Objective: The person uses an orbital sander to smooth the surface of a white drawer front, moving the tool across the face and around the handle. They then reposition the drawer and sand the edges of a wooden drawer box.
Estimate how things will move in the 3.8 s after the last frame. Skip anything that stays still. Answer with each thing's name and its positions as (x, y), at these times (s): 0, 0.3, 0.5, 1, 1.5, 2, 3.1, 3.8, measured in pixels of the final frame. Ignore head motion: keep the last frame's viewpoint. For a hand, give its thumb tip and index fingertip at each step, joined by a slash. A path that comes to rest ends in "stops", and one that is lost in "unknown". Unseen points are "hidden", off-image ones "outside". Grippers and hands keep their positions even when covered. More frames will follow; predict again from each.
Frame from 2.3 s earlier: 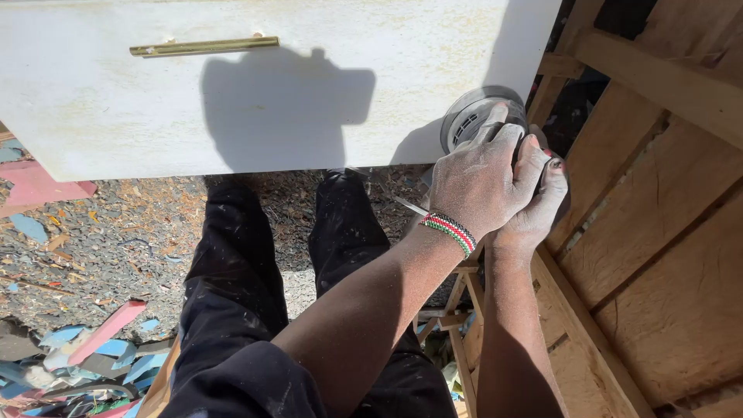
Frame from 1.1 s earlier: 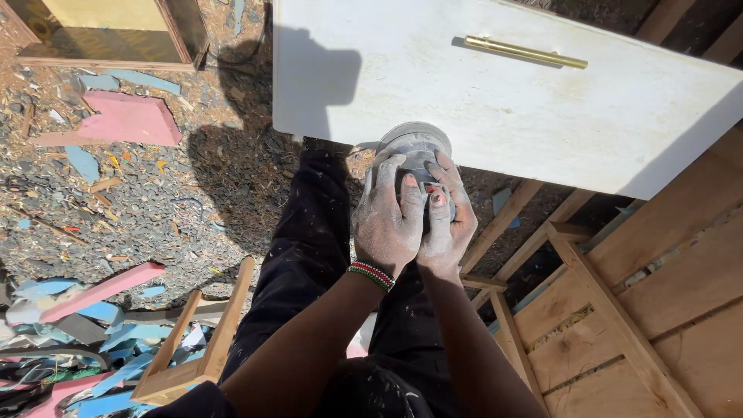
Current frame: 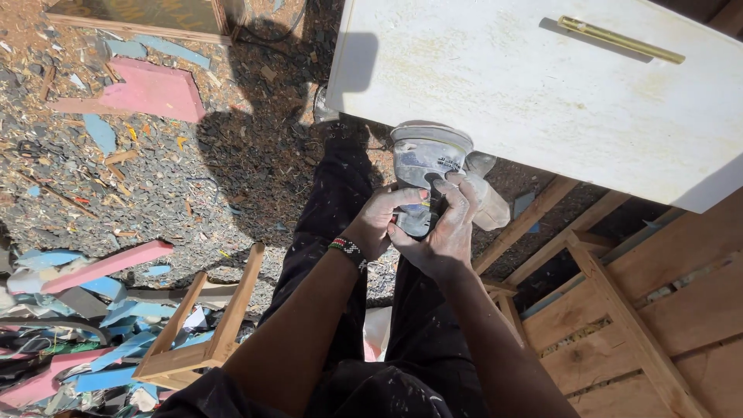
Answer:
grey orbital sander: (427, 174) (370, 166) (411, 176) (577, 214) (639, 226) (564, 208) (722, 231) (541, 217)
left hand: (445, 192)/(440, 180) (367, 186)/(373, 178) (415, 198)/(415, 189) (598, 240)/(580, 227) (652, 256)/(619, 236) (557, 228)/(540, 232) (573, 158)/(559, 166) (538, 83)/(493, 136)
right hand: (384, 224)/(441, 184) (327, 220)/(374, 173) (371, 230)/(421, 187) (547, 255)/(594, 233) (664, 265)/(668, 249) (538, 249)/(576, 219) (729, 238)/(732, 242) (502, 252)/(544, 238)

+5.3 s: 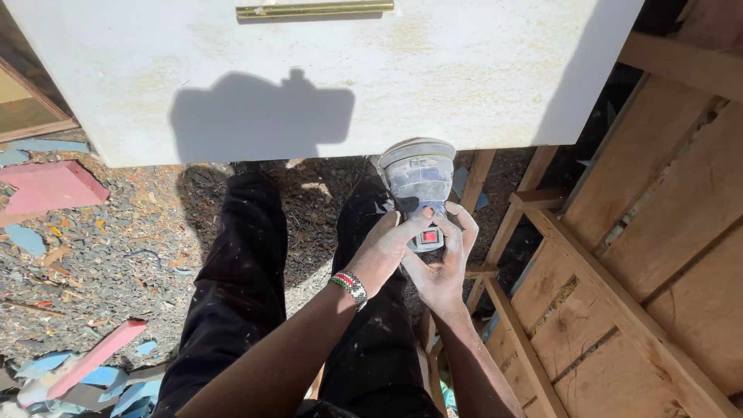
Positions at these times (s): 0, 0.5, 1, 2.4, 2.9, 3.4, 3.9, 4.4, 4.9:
grey orbital sander: (419, 188) (290, 194) (180, 195) (504, 169) (376, 188) (243, 196) (174, 204) (282, 187) (490, 173)
left hand: (455, 206)/(440, 218) (292, 223)/(299, 219) (159, 215)/(193, 210) (506, 198)/(497, 184) (373, 214)/(371, 197) (253, 225)/(263, 211) (193, 233)/(207, 218) (292, 189)/(315, 194) (523, 177)/(511, 203)
right hand: (400, 237)/(433, 215) (288, 255)/(286, 227) (182, 258)/(156, 239) (501, 215)/(518, 193) (393, 237)/(397, 200) (259, 254)/(266, 214) (184, 264)/(197, 217) (267, 265)/(309, 193) (462, 222)/(522, 177)

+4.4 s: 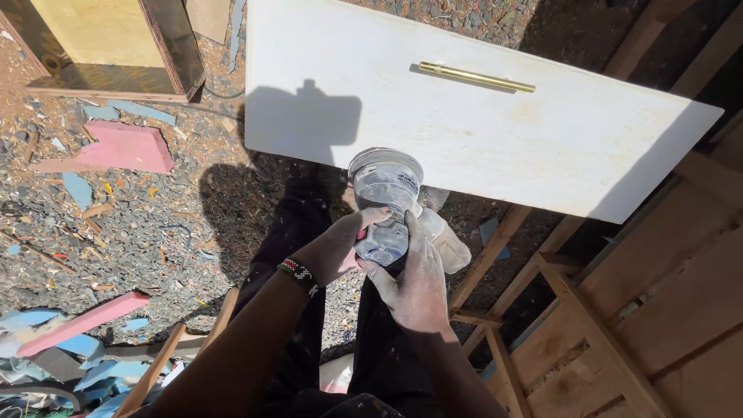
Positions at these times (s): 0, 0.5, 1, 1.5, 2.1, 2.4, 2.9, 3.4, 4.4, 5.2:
grey orbital sander: (384, 202) (552, 230) (622, 219) (477, 168) (258, 133) (257, 116) (402, 140) (334, 150) (266, 48) (417, 146)
left hand: (399, 206)/(401, 213) (583, 241)/(561, 259) (625, 240)/(605, 246) (493, 166)/(485, 171) (232, 129)/(256, 135) (227, 105)/(261, 117) (440, 138)/(424, 134) (361, 163)/(356, 156) (262, 19)/(293, 60) (458, 145)/(437, 157)
right hand: (358, 265)/(406, 212) (520, 266)/(582, 240) (645, 207)/(644, 211) (508, 174)/(485, 162) (256, 142)/(262, 125) (256, 127)/(261, 113) (452, 150)/(430, 135) (361, 165)/(343, 144) (285, 54)/(272, 34) (477, 178)/(462, 168)

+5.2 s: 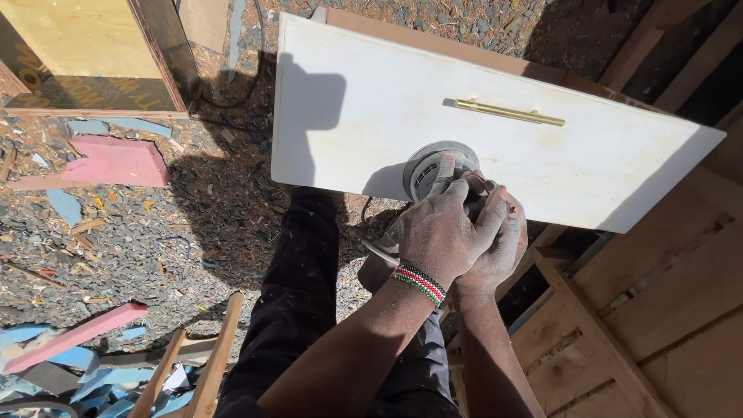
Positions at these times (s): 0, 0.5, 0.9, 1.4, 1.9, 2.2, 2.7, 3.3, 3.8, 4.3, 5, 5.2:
grey orbital sander: (450, 181) (378, 152) (353, 125) (515, 174) (477, 166) (403, 145) (447, 155) (464, 157) (472, 175) (623, 189) (683, 205) (670, 194)
left hand: (503, 195)/(474, 196) (406, 153)/(392, 163) (346, 119)/(366, 134) (579, 191)/(532, 196) (521, 172)/(483, 184) (411, 135)/(411, 163) (499, 156)/(472, 173) (478, 161)/(465, 177) (437, 163)/(446, 171) (648, 190)/(614, 195) outside outside/(706, 215)
right hand: (505, 209)/(490, 198) (423, 169)/(407, 155) (361, 131)/(344, 130) (566, 193)/(538, 192) (529, 179)/(499, 187) (441, 150)/(414, 151) (510, 170)/(502, 164) (509, 177)/(486, 168) (485, 174)/(461, 162) (668, 202)/(644, 194) (701, 209)/(699, 205) (675, 194)/(676, 191)

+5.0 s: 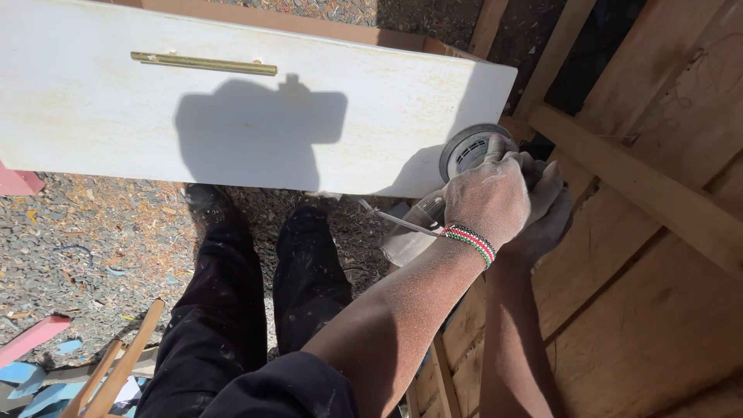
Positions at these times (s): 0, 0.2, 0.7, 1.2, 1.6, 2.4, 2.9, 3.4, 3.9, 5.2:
grey orbital sander: (488, 163) (472, 152) (389, 81) (307, 120) (371, 113) (384, 130) (368, 117) (344, 81) (417, 100) (306, 110)
left hand: (529, 184)/(528, 176) (534, 157)/(496, 171) (430, 60)/(412, 88) (311, 108)/(322, 124) (383, 108)/(380, 122) (390, 122)/(391, 138) (381, 109)/(376, 124) (346, 53)/(361, 99) (429, 80)/(419, 114) (288, 102)/(308, 116)
right hand: (523, 168)/(529, 164) (495, 153)/(503, 150) (450, 70)/(422, 82) (339, 117)/(313, 119) (411, 113)/(386, 112) (418, 134)/(393, 131) (409, 118)/(386, 115) (382, 69)/(357, 72) (455, 92)/(433, 94) (311, 101)/(294, 102)

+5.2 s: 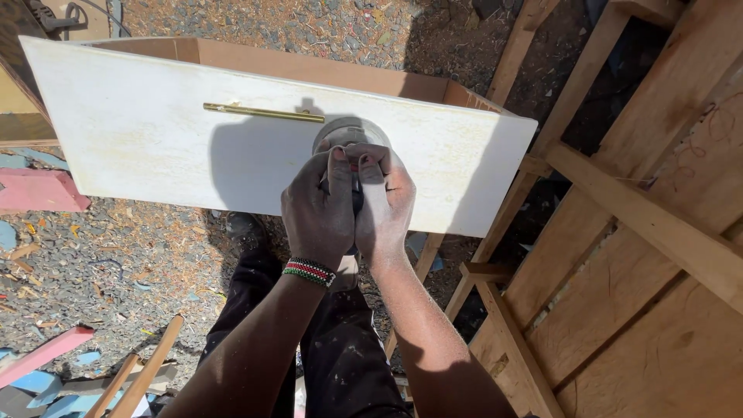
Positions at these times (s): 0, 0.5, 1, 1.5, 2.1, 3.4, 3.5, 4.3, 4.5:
grey orbital sander: (352, 153) (447, 155) (505, 202) (469, 234) (435, 193) (113, 162) (141, 160) (121, 100) (94, 90)
left hand: (339, 148)/(351, 157) (463, 155)/(446, 156) (542, 234)/(528, 212) (515, 252)/(478, 229) (473, 197)/(445, 194) (91, 156)/(114, 158) (115, 154)/(141, 159) (84, 88)/(132, 82) (39, 69)/(102, 73)
right hand: (357, 146)/(342, 147) (489, 159)/(467, 158) (553, 209)/(544, 213) (507, 243)/(487, 244) (488, 202)/(472, 195) (169, 169)/(154, 173) (205, 166)/(190, 172) (182, 94)/(172, 105) (166, 80)/(162, 97)

